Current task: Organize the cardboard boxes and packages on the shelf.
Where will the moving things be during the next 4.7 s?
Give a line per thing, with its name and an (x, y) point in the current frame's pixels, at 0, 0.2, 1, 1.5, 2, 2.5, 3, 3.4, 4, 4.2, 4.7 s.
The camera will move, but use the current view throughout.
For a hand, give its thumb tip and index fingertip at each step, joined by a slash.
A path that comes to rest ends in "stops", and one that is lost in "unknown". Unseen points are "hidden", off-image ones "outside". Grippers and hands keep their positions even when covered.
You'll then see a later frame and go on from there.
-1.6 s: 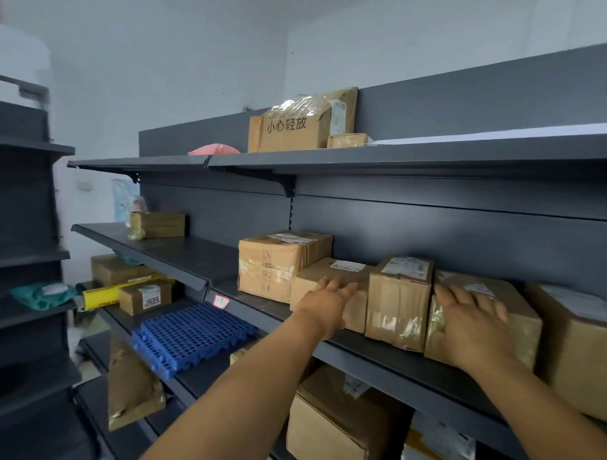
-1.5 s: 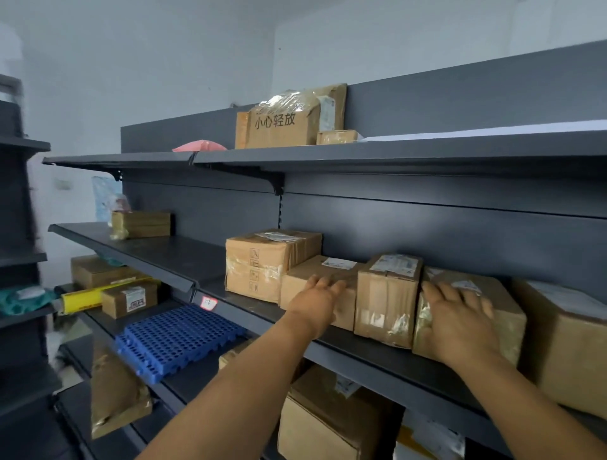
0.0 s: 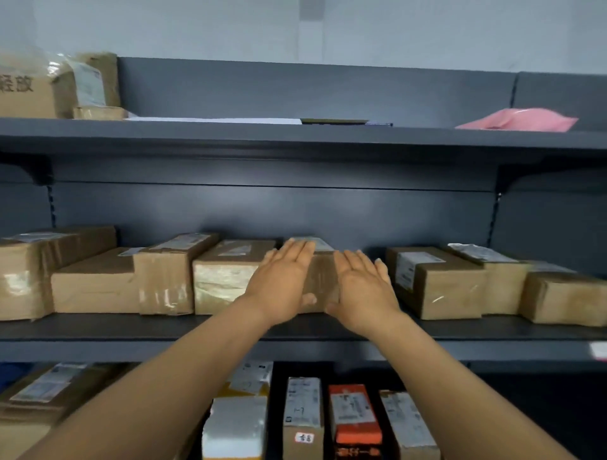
wide cardboard box with white label: (434, 282) (434, 282) (423, 278) (373, 281) (350, 281) (344, 281) (346, 280) (349, 285) stops
narrow cardboard box with crumpled label: (493, 277) (493, 277) (481, 274) (430, 278) (403, 278) (396, 278) stops
low cardboard box with brown tape: (564, 294) (564, 294) (536, 281) (481, 282) (453, 282) (447, 283) (470, 283) (466, 293) stops
large cardboard box: (144, 406) (144, 406) (144, 406) (144, 406) (144, 406) (144, 406) (144, 406) (144, 406) (144, 406) (144, 406) (132, 407)
rectangular foam box with yellow tape: (239, 410) (239, 410) (239, 410) (239, 410) (239, 410) (239, 410) (239, 410) (239, 410) (239, 410) (239, 410) (211, 406)
left hand: (318, 290)/(313, 231) (396, 294)/(390, 237) (450, 279)/(471, 246) (401, 278)/(419, 249) (377, 279)/(394, 249) (371, 279)/(388, 250) (378, 305)/(380, 251) (315, 366)/(307, 303) outside/(150, 424) outside/(155, 419) (146, 430)/(159, 390)
right hand: (324, 297)/(337, 241) (402, 298)/(411, 241) (548, 303)/(527, 264) (492, 298)/(475, 265) (461, 298)/(448, 264) (456, 297)/(444, 266) (428, 311)/(433, 258) (331, 374)/(341, 304) outside/(216, 421) outside/(212, 415) (203, 440)/(196, 401)

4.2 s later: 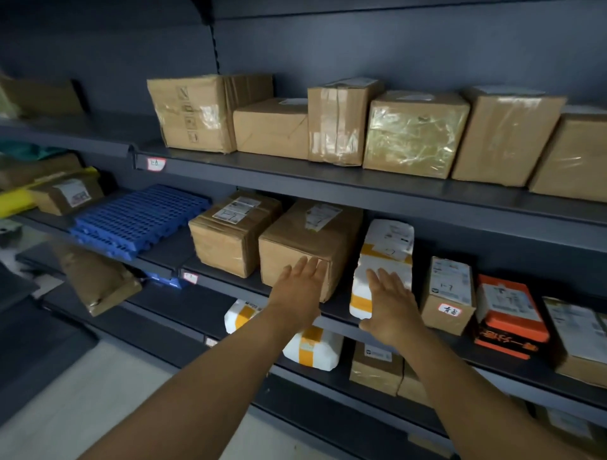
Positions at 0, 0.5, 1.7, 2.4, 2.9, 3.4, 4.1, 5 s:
large cardboard box: (308, 244) (298, 241) (269, 240) stops
rectangular foam box with yellow tape: (381, 266) (363, 261) (326, 257) stops
small cardboard box with red-edged sticker: (449, 294) (449, 294) (449, 294) (449, 294) (435, 289) (377, 276) (367, 273) (365, 284)
orange box with black tape: (509, 315) (509, 315) (509, 315) (509, 315) (480, 304) (419, 290) (411, 289) (408, 298)
small flat labelled cardboard box: (579, 340) (579, 340) (579, 340) (579, 340) (533, 322) (464, 305) (452, 305) (456, 312)
small flat labelled cardboard box: outside outside outside outside (587, 334) (512, 312) (499, 311) (505, 318)
left hand: (318, 303)/(323, 253) (309, 261)/(317, 234) (348, 299)/(350, 251) (522, 348)/(535, 301) (478, 317)/(496, 285) (413, 301)/(429, 272) (410, 302)/(418, 269) (327, 370)/(326, 326)
right hand: (358, 318)/(369, 264) (353, 282)/(347, 252) (358, 313)/(379, 266) outside (582, 373)/(584, 322) (503, 342)/(502, 302) (486, 348)/(494, 299) (340, 382)/(359, 330)

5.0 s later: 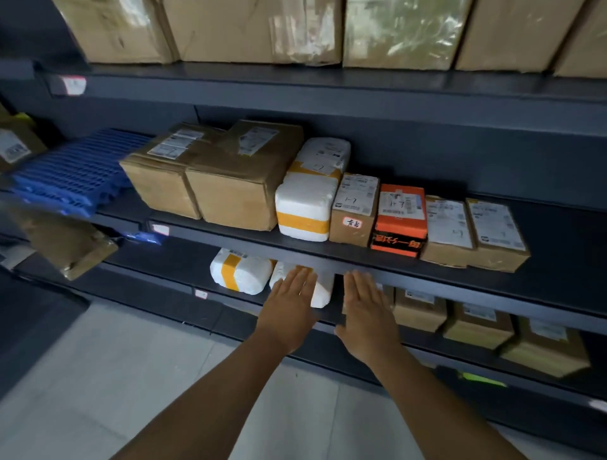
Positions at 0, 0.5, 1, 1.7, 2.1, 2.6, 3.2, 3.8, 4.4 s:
rounded foam package with yellow tape: (303, 283) (303, 283) (303, 275) (288, 269) stops
brown labelled box with clear tape: (362, 296) (362, 296) (366, 285) (336, 282) stops
brown box with shipping label: (420, 308) (420, 308) (420, 308) (420, 308) (420, 308) (420, 308) (425, 312) (392, 299) (377, 294)
brown box with label marked 1-8: (479, 324) (479, 324) (479, 324) (479, 324) (479, 324) (479, 324) (481, 342) (443, 327) (429, 325)
brown box with handwritten label: (548, 345) (548, 345) (548, 345) (548, 345) (548, 345) (548, 345) (534, 357) (485, 338) (471, 344)
left hand: (318, 307)/(314, 264) (299, 316)/(300, 280) (308, 297)/(318, 269) (289, 285)/(301, 265) (311, 299)/(314, 269) (399, 327)/(408, 294) (455, 330)/(466, 303) (417, 311)/(420, 295) (406, 311)/(410, 293)
right hand: (333, 317)/(350, 265) (331, 334)/(343, 293) (357, 304)/(357, 275) (326, 292)/(325, 270) (326, 303)/(337, 274) (415, 334)/(437, 303) (528, 358)/(541, 324) (481, 332)/(490, 304) (461, 335)/(476, 307)

